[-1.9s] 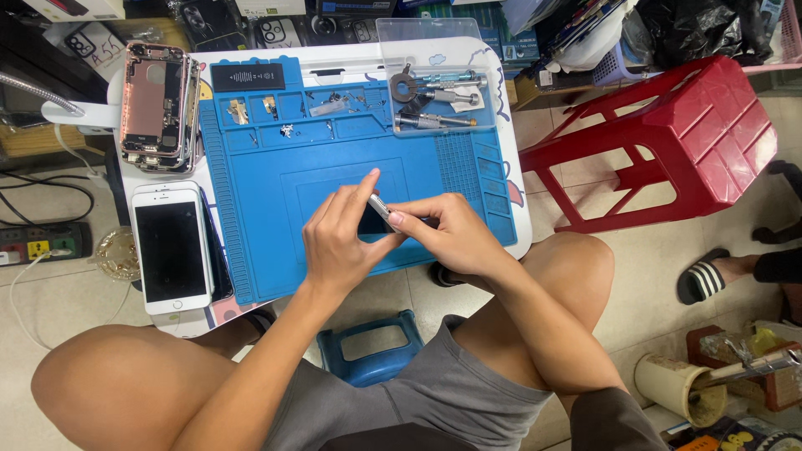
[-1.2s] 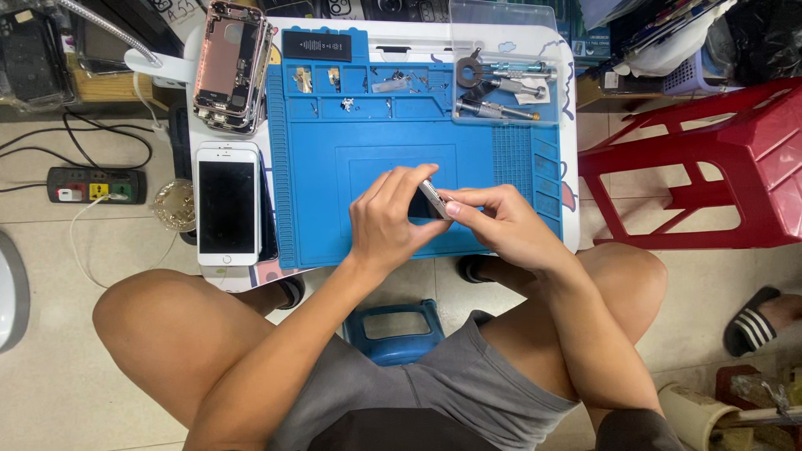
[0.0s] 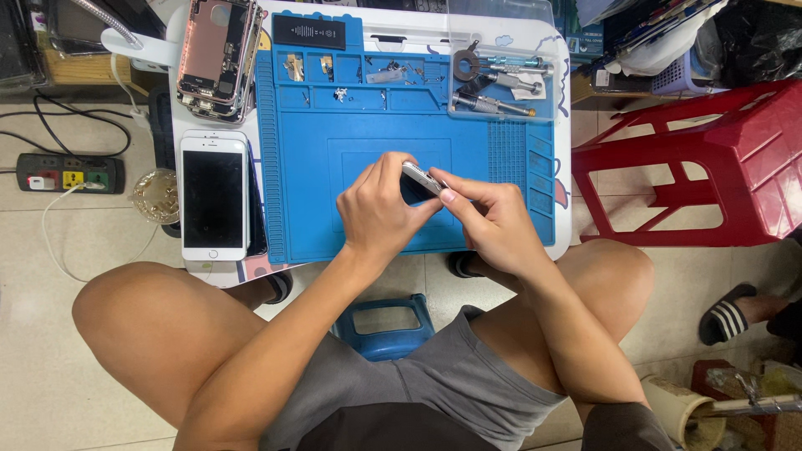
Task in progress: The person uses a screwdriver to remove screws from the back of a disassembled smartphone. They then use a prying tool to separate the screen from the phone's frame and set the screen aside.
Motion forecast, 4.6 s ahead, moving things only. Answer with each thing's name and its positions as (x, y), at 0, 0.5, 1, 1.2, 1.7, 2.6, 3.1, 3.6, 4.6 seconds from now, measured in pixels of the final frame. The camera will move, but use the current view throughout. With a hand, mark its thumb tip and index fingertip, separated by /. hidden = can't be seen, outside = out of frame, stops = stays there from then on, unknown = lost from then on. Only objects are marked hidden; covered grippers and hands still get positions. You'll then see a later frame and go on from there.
left hand: (447, 192)/(411, 170) (447, 189)/(408, 169) (449, 191)/(413, 171) (447, 195)/(415, 173) (447, 212)/(425, 176) (440, 202)/(422, 161) (439, 206)/(424, 177) (436, 206)/(423, 182) (428, 203)/(416, 176)
right hand: (448, 196)/(433, 170) (449, 198)/(436, 172) (452, 199)/(438, 174) (455, 202)/(439, 177) (453, 206)/(432, 192) (444, 196)/(443, 201) (442, 194)/(444, 203) (438, 199)/(439, 206) (439, 203)/(442, 211)

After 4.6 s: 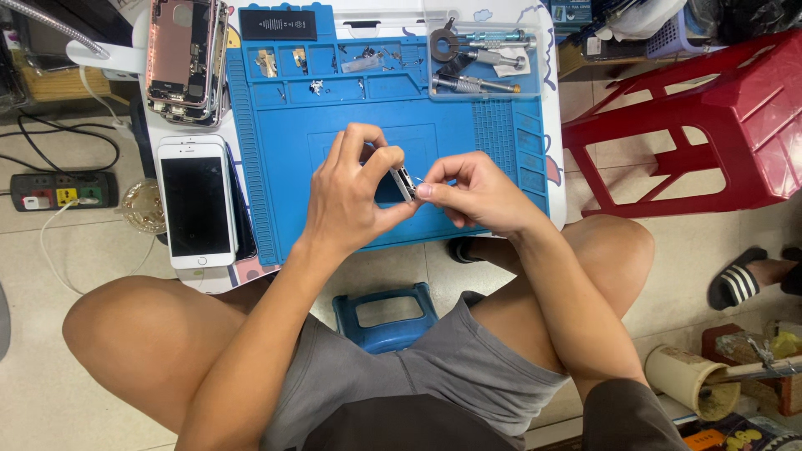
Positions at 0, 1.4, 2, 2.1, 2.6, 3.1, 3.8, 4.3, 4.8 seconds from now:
silver phone body: (403, 183) (424, 186) (434, 188) (435, 188) (434, 187) (416, 179) (409, 192) (394, 203) (384, 198)
phone screen assembly with metal backing: (388, 185) (397, 198) (405, 195) (406, 195) (404, 194) (367, 181) (329, 165) (327, 143) (353, 131)
curved metal tweezers: (421, 182) (434, 177) (440, 184) (441, 184) (443, 180) (469, 163) (464, 189) (451, 203) (427, 220)
left hand: (412, 193)/(396, 167) (413, 200)/(404, 186) (417, 199)/(413, 181) (417, 200)/(413, 181) (422, 203)/(419, 174) (382, 205)/(387, 142) (337, 179)/(307, 113) (328, 154)/(314, 121) (351, 140)/(354, 131)
right hand: (423, 193)/(427, 201) (417, 188)/(406, 168) (427, 191)/(413, 164) (427, 191)/(413, 165) (436, 184)/(420, 163) (460, 171)/(443, 156) (447, 194)/(442, 184) (430, 206)/(437, 217) (404, 226)/(417, 231)

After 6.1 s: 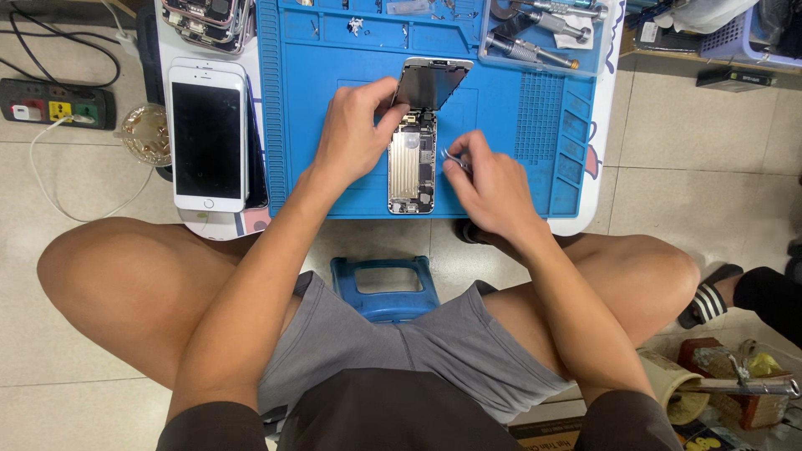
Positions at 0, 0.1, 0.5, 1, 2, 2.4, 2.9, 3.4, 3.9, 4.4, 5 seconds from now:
phone screen assembly with metal backing: (430, 84) (430, 81) (431, 86) (432, 85) (434, 82) (435, 89) (433, 84) (434, 73) (433, 73) (387, 36) (471, 106)
curved metal tweezers: (457, 162) (469, 147) (461, 147) (457, 145) (454, 148) (452, 149) (453, 150) (452, 149) (447, 151) (496, 123) (558, 118)
left hand: (405, 105)/(395, 115) (405, 105)/(392, 115) (405, 108)/(394, 115) (406, 106)/(384, 114) (406, 107)/(391, 109) (407, 108)/(388, 111) (406, 107)/(386, 111) (407, 105)/(395, 104) (406, 103)/(394, 102) (405, 89)/(405, 79) (453, 170)/(447, 141)
right hand: (449, 163)/(457, 156) (458, 148)/(461, 144) (449, 140)/(447, 142) (446, 141)/(448, 142) (438, 141)/(442, 143) (437, 142)/(443, 145) (439, 142)/(443, 145) (441, 141)/(441, 144) (438, 141)/(441, 146) (476, 124)/(473, 116) (522, 105)/(520, 103)

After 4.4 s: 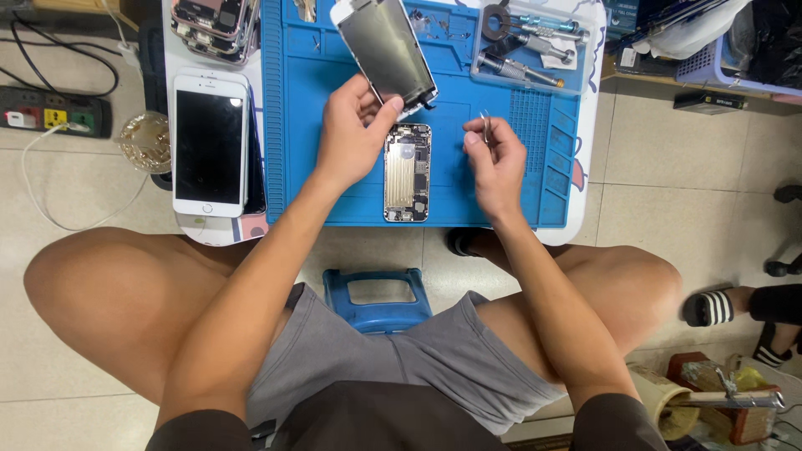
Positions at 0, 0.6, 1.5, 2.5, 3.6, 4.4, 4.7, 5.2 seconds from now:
phone screen assembly with metal backing: (385, 53) (463, 120) (494, 170) (476, 173) (476, 173) (472, 167) (481, 157) (497, 152)
curved metal tweezers: (487, 135) (543, 131) (521, 111) (508, 104) (566, 112) (571, 123) stops
left hand: (402, 102)/(402, 93) (447, 179)/(441, 152) (424, 174)/(426, 133) (425, 175)/(425, 133) (428, 175)/(426, 135) (430, 191)/(426, 139) (432, 208)/(427, 144) (423, 195)/(427, 147)
right hand: (468, 137)/(466, 129) (511, 119)/(509, 118) (484, 120)/(497, 123) (489, 99)/(498, 92) (554, 113)/(576, 91) (450, 171)/(500, 117) (463, 163)/(518, 117) (485, 158)/(528, 117)

